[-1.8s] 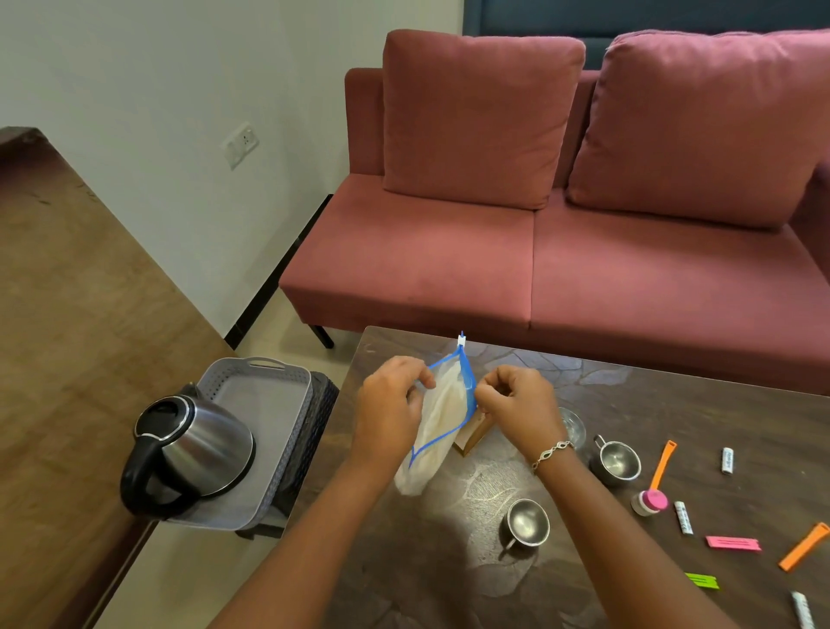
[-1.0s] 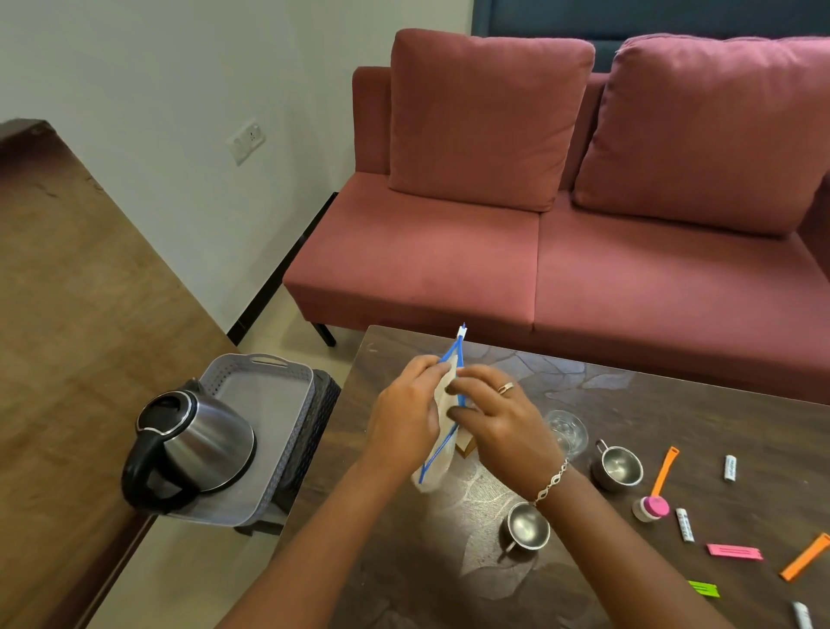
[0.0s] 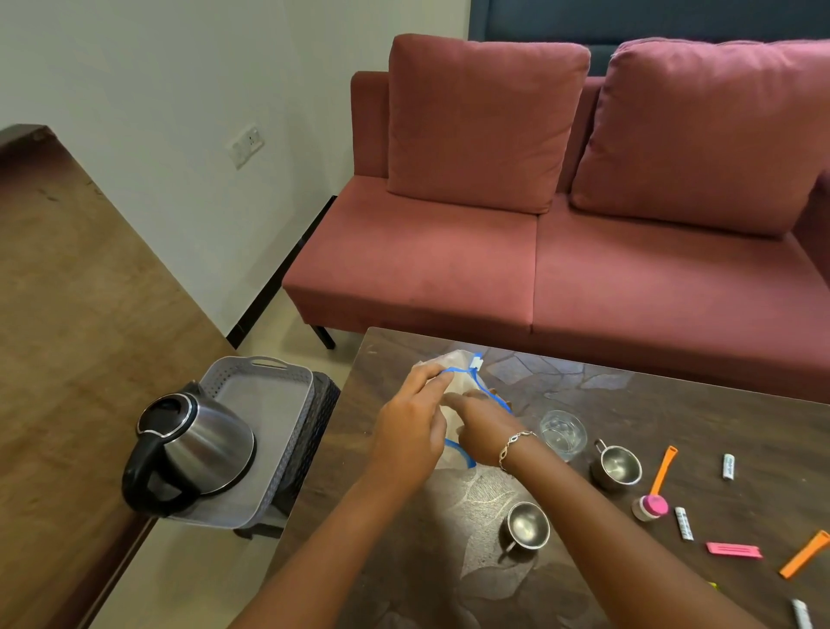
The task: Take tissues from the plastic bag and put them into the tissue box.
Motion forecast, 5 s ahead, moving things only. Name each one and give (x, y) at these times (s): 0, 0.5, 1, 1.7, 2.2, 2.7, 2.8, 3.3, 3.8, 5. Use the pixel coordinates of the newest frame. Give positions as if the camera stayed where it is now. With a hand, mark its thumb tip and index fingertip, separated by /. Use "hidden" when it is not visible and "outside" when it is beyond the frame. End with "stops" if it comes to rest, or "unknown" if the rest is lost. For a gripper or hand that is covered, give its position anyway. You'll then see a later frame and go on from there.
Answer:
clear zip bag with blue seal holding tissues: (454, 409) (455, 400) (448, 432) (421, 414) (424, 424) (402, 445) (389, 461) (349, 492) (315, 553) (367, 509)
white tissue: hidden (460, 384) (462, 386) (533, 368) (532, 361) (482, 376) (463, 383) (364, 451) (381, 550) (407, 427)
left hand: (427, 410)/(448, 373) (437, 405)/(449, 369) (431, 403)/(444, 359) (446, 386)/(426, 375) (408, 401)/(420, 386) (378, 410)/(408, 381) (371, 418)/(401, 399) (339, 471)/(350, 459) (315, 504)/(325, 497) (377, 420)/(390, 414)
right hand: (462, 428)/(440, 396) (449, 403)/(453, 396) (475, 383)/(470, 386) (576, 320)/(547, 310) (564, 334)/(550, 315) (506, 366)/(488, 343) (491, 370)/(472, 353) (361, 467)/(365, 459) (348, 509)/(353, 501) (418, 390)/(417, 364)

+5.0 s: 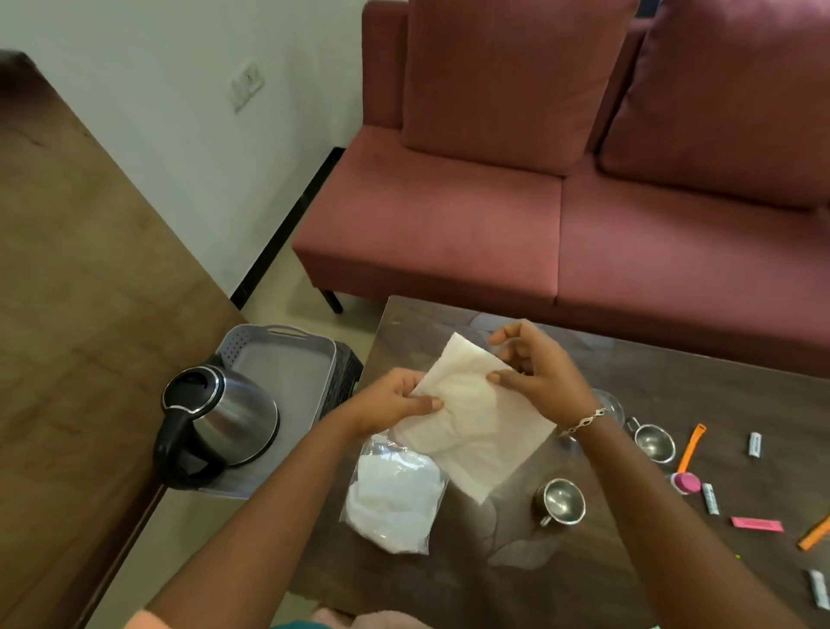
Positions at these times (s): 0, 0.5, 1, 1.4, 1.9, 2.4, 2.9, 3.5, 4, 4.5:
white tissue: (475, 415) (504, 390) (533, 389) (533, 383) (552, 392) (538, 418) (526, 398) (505, 397) (500, 404) (497, 406)
left hand: (440, 406)/(449, 399) (468, 398)/(475, 376) (490, 429)/(501, 383) (481, 392)/(490, 388) (560, 407)/(547, 356) (544, 403)/(553, 388) (522, 407)/(519, 390) (510, 433)/(488, 381) (500, 444)/(480, 397) (496, 458)/(476, 414)
right hand: (487, 377)/(492, 350) (573, 382)/(574, 361) (606, 381)/(604, 359) (610, 366)/(618, 360) (593, 366)/(589, 361) (609, 355)/(604, 348) (578, 398)/(582, 394) (559, 393)/(550, 390) (526, 380)/(515, 374) (519, 401)/(512, 388)

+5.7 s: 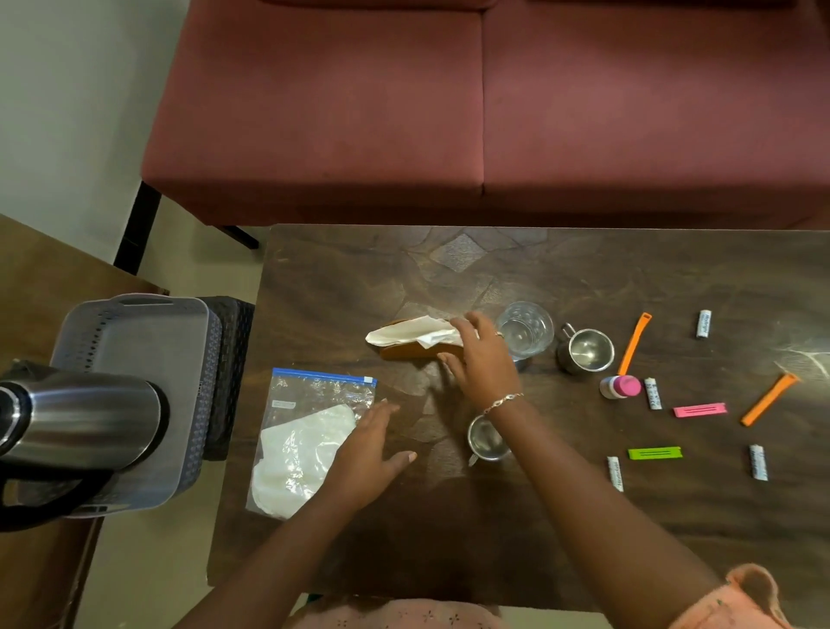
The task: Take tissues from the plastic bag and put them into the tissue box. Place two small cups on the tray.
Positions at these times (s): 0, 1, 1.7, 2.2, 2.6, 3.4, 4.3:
small steel cup: (488, 438) (492, 436) (438, 420) (219, 355) (30, 299) (96, 328) (97, 329)
small steel cup: (587, 350) (599, 352) (545, 377) (312, 332) (143, 311) (139, 324) (139, 327)
left hand: (417, 445)/(400, 396) (478, 469)/(478, 464) (425, 450)/(439, 463) (210, 391)/(215, 398) (16, 336)/(21, 341) (94, 354)/(93, 354) outside
right hand: (452, 356)/(461, 326) (604, 324)/(600, 329) (564, 413)/(568, 415) (302, 378)/(301, 377) (127, 353)/(129, 351) (128, 355)/(133, 350) (159, 347)/(153, 342)

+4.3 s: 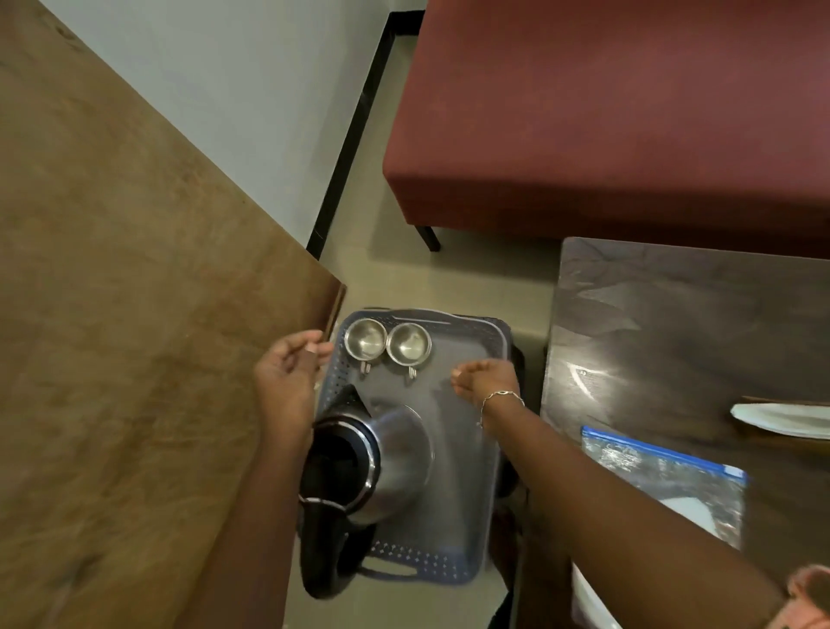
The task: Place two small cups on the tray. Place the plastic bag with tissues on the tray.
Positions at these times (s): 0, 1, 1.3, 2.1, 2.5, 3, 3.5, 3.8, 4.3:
clear zip bag with blue seal holding tissues: (668, 512) (668, 512) (652, 543) outside outside hidden hidden hidden hidden
left hand: (311, 344)/(323, 331) outside/(670, 561) outside/(641, 588) outside unknown
right hand: (451, 379)/(457, 374) (735, 603)/(750, 599) (708, 595)/(731, 603) outside unknown

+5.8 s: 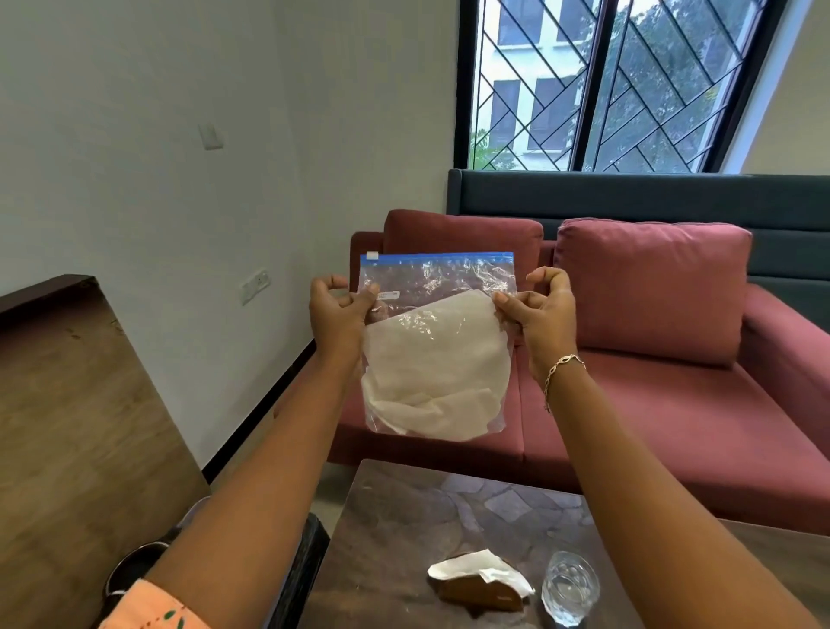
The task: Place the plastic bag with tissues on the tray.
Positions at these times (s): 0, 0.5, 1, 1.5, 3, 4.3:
clear zip bag with blue seal holding tissues: (436, 348) (442, 385) (440, 440) (410, 464) (220, 557) (202, 556)
left hand: (372, 287)/(351, 285) (395, 371)/(392, 343) (386, 413)/(386, 395) (343, 431)/(348, 429) (150, 519)/(152, 511) (227, 526)/(221, 497)
right hand: (495, 298)/(525, 282) (501, 367)/(503, 339) (497, 416)/(498, 399) (453, 437)/(449, 435) (228, 516)/(229, 520) (279, 531)/(289, 484)

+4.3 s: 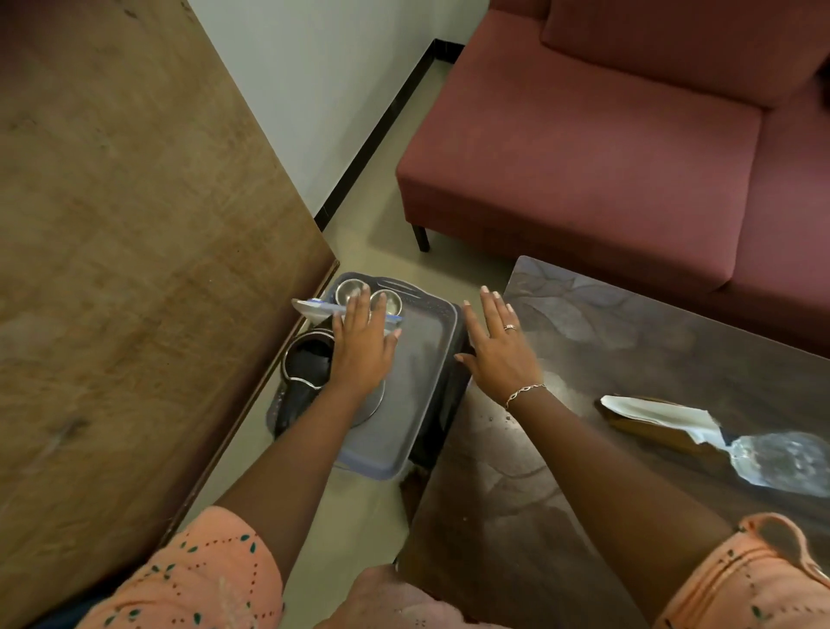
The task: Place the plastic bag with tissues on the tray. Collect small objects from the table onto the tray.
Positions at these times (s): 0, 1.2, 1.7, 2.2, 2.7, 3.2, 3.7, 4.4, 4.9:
small bottle with pink cap: outside outside outside outside (769, 546) (539, 457) (377, 429) hidden hidden
mint green plastic scoop: hidden outside outside outside outside (651, 551) (411, 446) (389, 447) (396, 434)
left hand: (400, 331)/(386, 295) outside outside outside (798, 563)/(814, 555) (519, 478)/(543, 455) (363, 451)/(370, 437) (354, 469)/(367, 452) (371, 464)/(377, 432)
right hand: (463, 350)/(474, 297) outside outside outside outside (647, 513)/(629, 503) (432, 422)/(423, 417) (395, 424)/(389, 422) (415, 412)/(405, 398)

